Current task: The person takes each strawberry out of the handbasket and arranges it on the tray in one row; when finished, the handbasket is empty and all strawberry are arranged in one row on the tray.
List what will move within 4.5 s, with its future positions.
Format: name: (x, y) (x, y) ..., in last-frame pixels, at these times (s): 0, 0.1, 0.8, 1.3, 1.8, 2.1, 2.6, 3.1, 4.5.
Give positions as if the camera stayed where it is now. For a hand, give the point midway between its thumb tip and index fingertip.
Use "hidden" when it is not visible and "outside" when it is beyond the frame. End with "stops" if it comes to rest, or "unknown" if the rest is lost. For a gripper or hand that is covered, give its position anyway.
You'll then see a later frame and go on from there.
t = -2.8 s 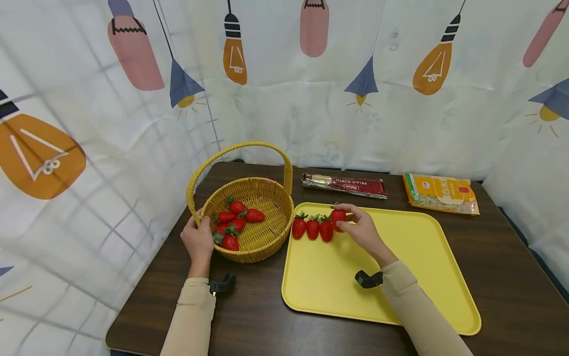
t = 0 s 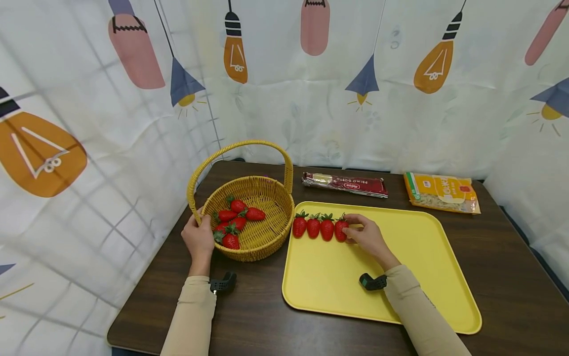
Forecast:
red strawberry: (230, 242) (230, 242) (230, 242) (230, 242) (230, 242) (230, 242) (230, 242) (229, 243) (248, 223)
right hand: (337, 225) (338, 224) (318, 210) (255, 213) (225, 224) (222, 228) (215, 236) (218, 248) (233, 220)

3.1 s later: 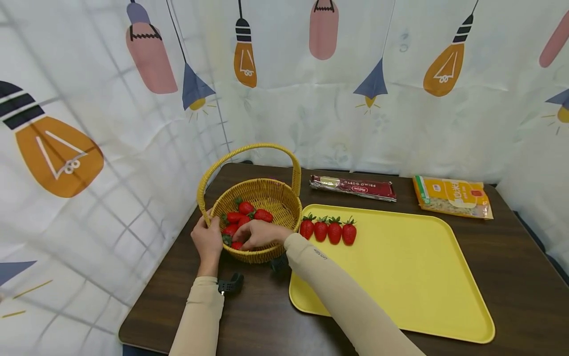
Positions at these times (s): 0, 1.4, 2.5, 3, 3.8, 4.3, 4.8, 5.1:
red strawberry: (237, 244) (256, 224) (323, 225) (351, 227) (369, 228) (369, 233) stops
right hand: (226, 248) (242, 222) (314, 222) (343, 223) (363, 223) (362, 228) stops

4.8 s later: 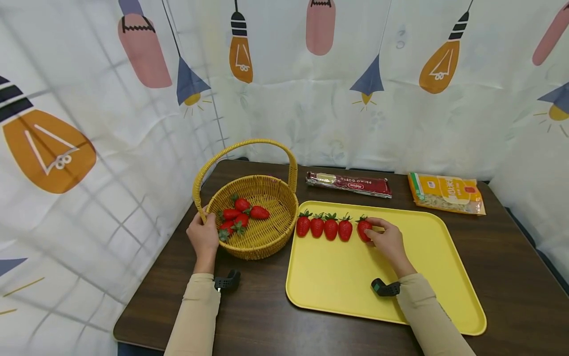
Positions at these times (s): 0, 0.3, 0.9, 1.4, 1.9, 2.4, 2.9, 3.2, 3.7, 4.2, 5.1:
red strawberry: (259, 213) (259, 213) (259, 213) (259, 213) (259, 213) (259, 213) (259, 213) (259, 213) (259, 213) (256, 213) (258, 228)
right hand: (359, 226) (358, 227) (356, 228) (357, 227) (364, 218) (337, 212) (274, 205) (255, 204) (247, 200) (242, 213) (244, 230)

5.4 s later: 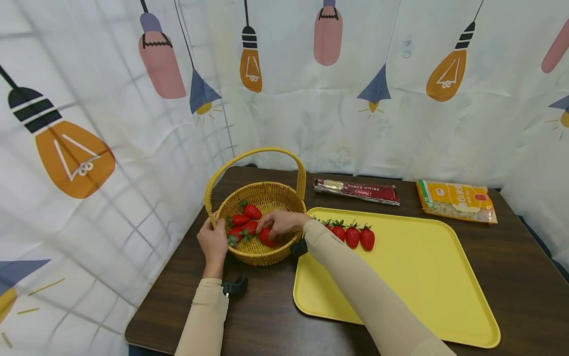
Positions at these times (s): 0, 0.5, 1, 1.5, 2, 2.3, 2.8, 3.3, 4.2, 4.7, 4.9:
red strawberry: (267, 236) (268, 238) (267, 231) (270, 227) (285, 229) (295, 228) (327, 231) (363, 231) (390, 235) (386, 238) (385, 238)
right hand: (253, 238) (253, 236) (251, 229) (256, 222) (274, 226) (284, 223) (318, 226) (357, 226) (385, 230) (381, 233) (380, 233)

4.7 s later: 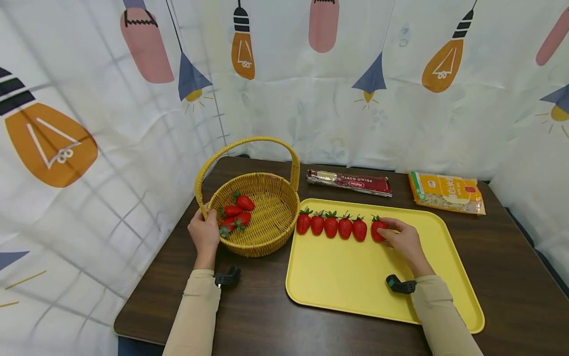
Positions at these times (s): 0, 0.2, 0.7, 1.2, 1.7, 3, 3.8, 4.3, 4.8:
right hand: (373, 225) (373, 226) (372, 227) (371, 228) (375, 225) (272, 198) (245, 196) (240, 196) (235, 208)

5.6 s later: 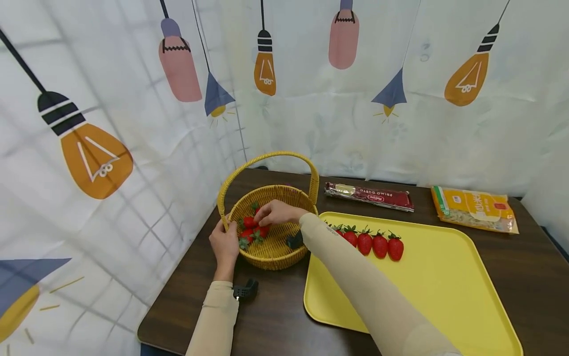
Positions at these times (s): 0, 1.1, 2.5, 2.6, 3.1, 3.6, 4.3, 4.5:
red strawberry: (262, 231) (271, 248) (285, 222) (294, 223) (320, 229) (372, 233) (412, 238) (416, 240)
right hand: (247, 224) (251, 252) (272, 219) (281, 219) (310, 224) (363, 229) (406, 235) (409, 236)

